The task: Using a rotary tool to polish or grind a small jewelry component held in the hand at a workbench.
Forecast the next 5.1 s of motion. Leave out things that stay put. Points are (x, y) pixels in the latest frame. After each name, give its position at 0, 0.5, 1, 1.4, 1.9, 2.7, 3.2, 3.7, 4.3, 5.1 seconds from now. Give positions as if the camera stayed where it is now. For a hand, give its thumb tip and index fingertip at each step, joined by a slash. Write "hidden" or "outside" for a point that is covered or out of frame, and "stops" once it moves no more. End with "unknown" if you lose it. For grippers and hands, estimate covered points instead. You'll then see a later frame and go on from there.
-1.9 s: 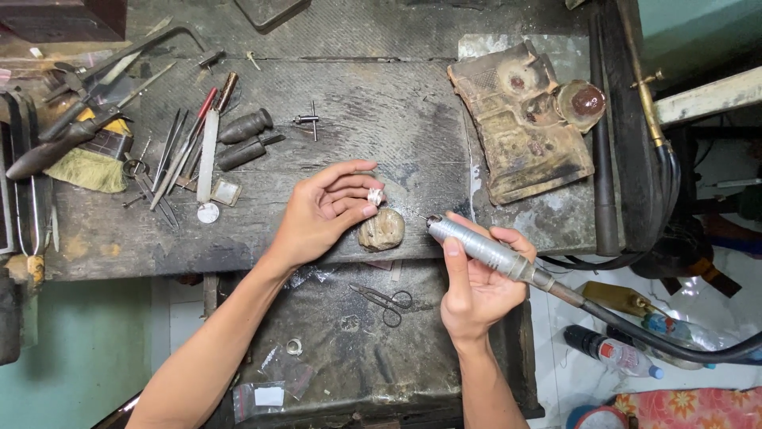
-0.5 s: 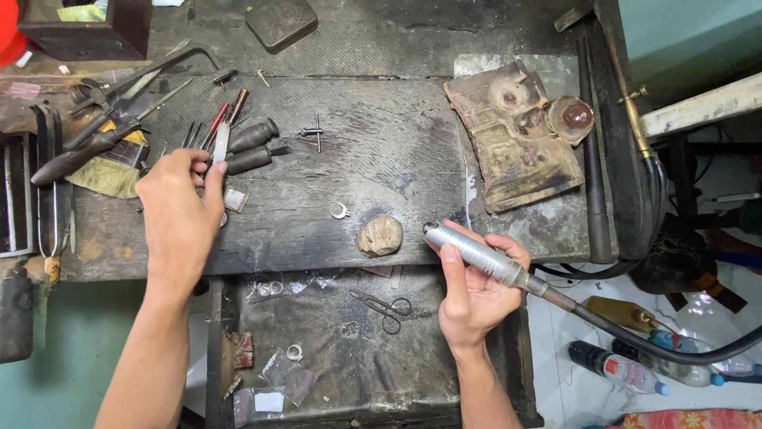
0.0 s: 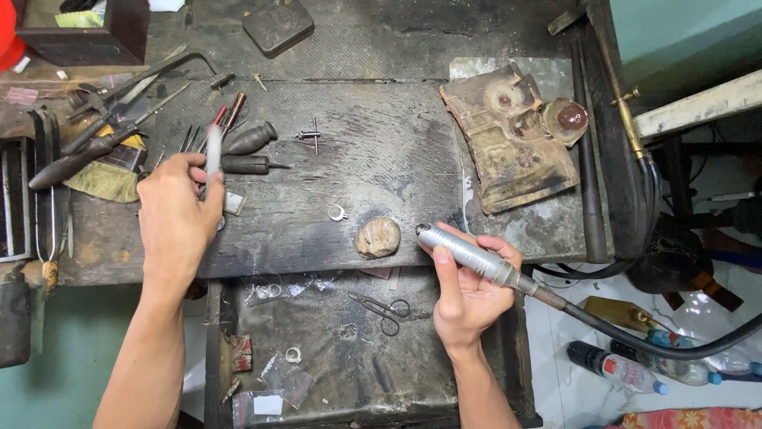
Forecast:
silver rotary tool handpiece: (472, 256) (448, 263) (443, 263) (455, 256) (461, 255) (482, 249) (483, 249) (467, 258) stops
silver ring: (337, 213) (337, 213) (337, 213) (337, 213) (337, 213) (386, 217) stops
white wax stick: (213, 155) (349, 236) (352, 238) (223, 162) (204, 160) stops
left hand: (215, 175)/(203, 165) (344, 256)/(350, 238) (348, 259)/(353, 241) (226, 177)/(222, 163) (246, 179)/(252, 165) (379, 218)/(389, 205) (378, 222)/(391, 208) (382, 223)/(388, 218) (381, 227)/(385, 224) (381, 227)/(381, 225)
right hand: (438, 253)/(476, 242) (418, 266)/(450, 250) (413, 265)/(443, 249) (428, 260)/(463, 243) (438, 257)/(471, 240) (469, 246)/(494, 238) (475, 245)/(500, 240) (453, 245)/(488, 247) stops

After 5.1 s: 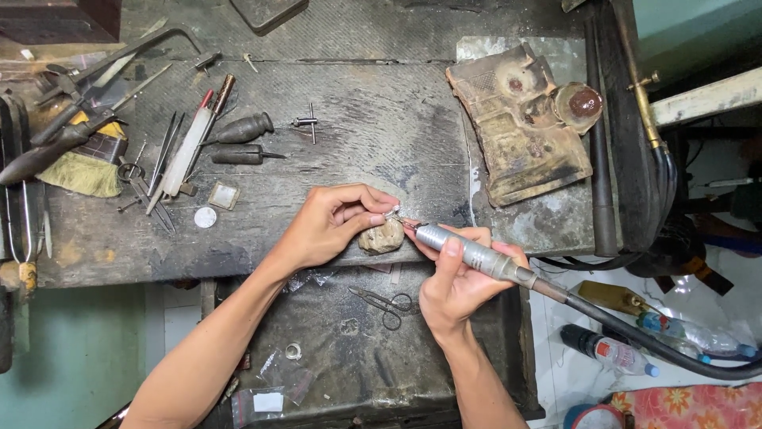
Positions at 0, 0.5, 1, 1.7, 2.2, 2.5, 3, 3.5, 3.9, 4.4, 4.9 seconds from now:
silver rotary tool handpiece: (470, 253) (469, 250) (471, 247) (468, 248) (478, 253) (470, 250) (460, 243) (457, 245) (455, 247) (479, 261) (475, 260)
right hand: (455, 237)/(494, 242) (445, 234)/(484, 239) (438, 232)/(444, 223) (430, 232)/(441, 220) (447, 237)/(452, 231) (439, 235)/(447, 227) (423, 229)/(438, 221) (419, 227)/(435, 219) (420, 230)/(436, 222) (448, 243)/(465, 238) (435, 245)/(506, 244)

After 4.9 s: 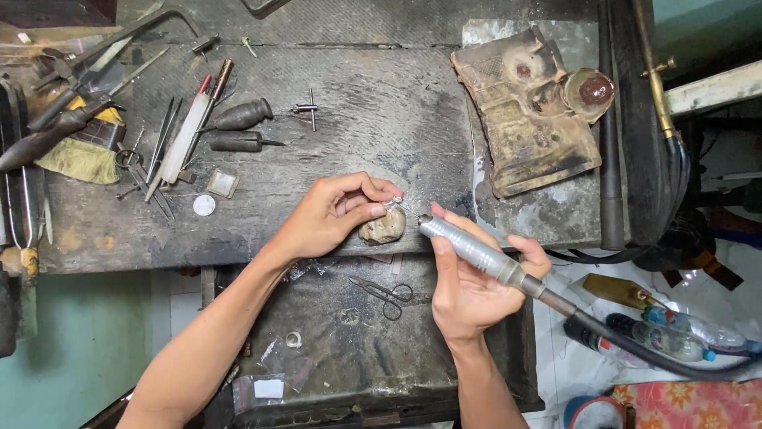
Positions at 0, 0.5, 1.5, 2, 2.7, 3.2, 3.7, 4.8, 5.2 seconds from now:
silver rotary tool handpiece: (475, 251) (467, 247) (461, 245) (459, 246) (478, 247) (466, 249) (463, 246) (455, 248) (456, 248)
right hand: (435, 236)/(508, 236) (442, 238)/(483, 239) (428, 231)/(453, 223) (422, 234)/(448, 226) (453, 238)/(489, 237) (434, 240)/(472, 241) (428, 235)/(463, 232) (415, 234)/(444, 225) (414, 234)/(442, 224)

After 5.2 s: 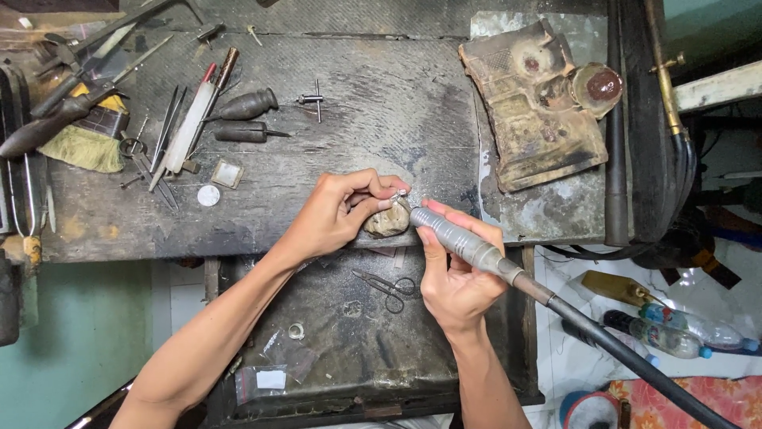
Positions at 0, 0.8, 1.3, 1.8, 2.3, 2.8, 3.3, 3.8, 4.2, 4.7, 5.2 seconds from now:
silver rotary tool handpiece: (462, 241) (485, 247) (487, 244) (488, 241) (489, 241) (484, 240) (482, 241) (476, 238) (469, 236) (469, 236) (506, 249)
silver ring: (400, 194) (400, 195) (393, 189) (385, 179) (381, 175) (394, 188) (399, 195) stops
left hand: (389, 202)/(389, 205) (389, 201)/(391, 198) (388, 199)/(395, 171) (379, 186)/(387, 166) (374, 179)/(388, 166) (390, 199)/(395, 169) (389, 201)/(395, 195) (391, 204)/(391, 200) (393, 202)/(389, 202) (392, 203)/(390, 201) (390, 201)/(394, 184)
right hand: (420, 227)/(448, 217) (448, 229)/(477, 223) (450, 228)/(482, 223) (456, 229)/(491, 228) (459, 228)/(499, 232) (454, 228)/(495, 230) (451, 229)/(493, 233) (442, 225)/(484, 227) (427, 222)/(461, 215) (426, 222)/(457, 213) (472, 229)/(523, 239)

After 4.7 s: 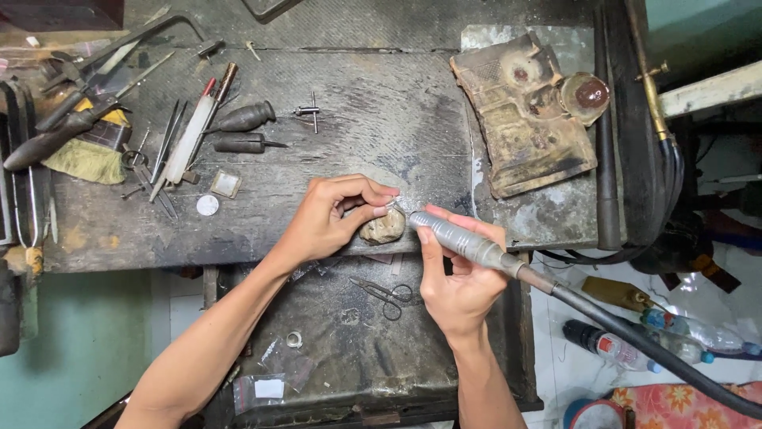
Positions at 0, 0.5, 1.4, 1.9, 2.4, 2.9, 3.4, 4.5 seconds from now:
silver rotary tool handpiece: (462, 241) (498, 253) (489, 245) (486, 239) (470, 250) stops
left hand: (387, 210)/(385, 208) (386, 208)/(389, 191) (379, 213)/(381, 177) (381, 210)/(388, 197) (382, 210)/(386, 205) stops
right hand: (419, 228)/(450, 218) (464, 234)/(514, 243) (462, 228)/(512, 234) (462, 231)/(508, 226) (446, 235)/(491, 239) stops

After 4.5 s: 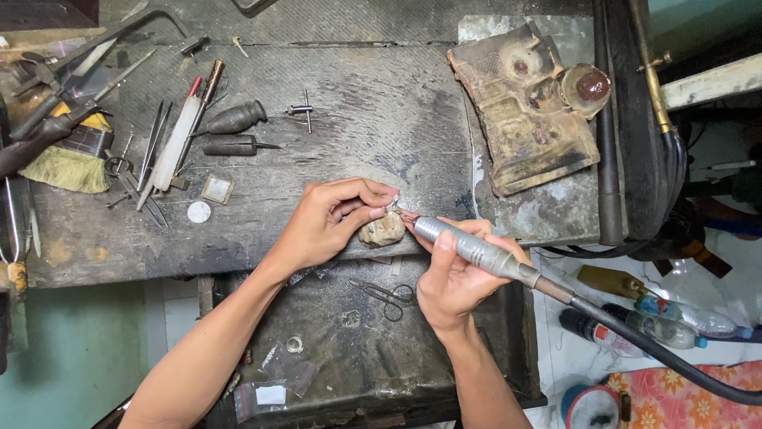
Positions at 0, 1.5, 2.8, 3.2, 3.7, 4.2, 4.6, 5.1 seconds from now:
silver rotary tool handpiece: (472, 248) (466, 246) (489, 251) (501, 240) (501, 241) (490, 242) (460, 250) (444, 256)
silver ring: (393, 203) (392, 203) (393, 202) (387, 199) (338, 192) stops
white wax stick: (176, 143) (176, 143) (176, 143) (176, 143) (176, 143) (179, 129) (244, 160) (343, 227)
left hand: (382, 213)/(386, 210) (385, 210)/(384, 212) (382, 210)/(383, 209) (380, 208)/(382, 198) (276, 165)/(269, 151) (178, 144)/(167, 130) (248, 197)/(244, 180) (339, 261)/(338, 234)
right hand: (446, 233)/(490, 238) (425, 229)/(441, 216) (450, 234)/(479, 226) (466, 228)/(514, 227) (467, 231)/(513, 230) (455, 236)/(497, 234) (428, 250)/(470, 242) (412, 259)/(452, 249)

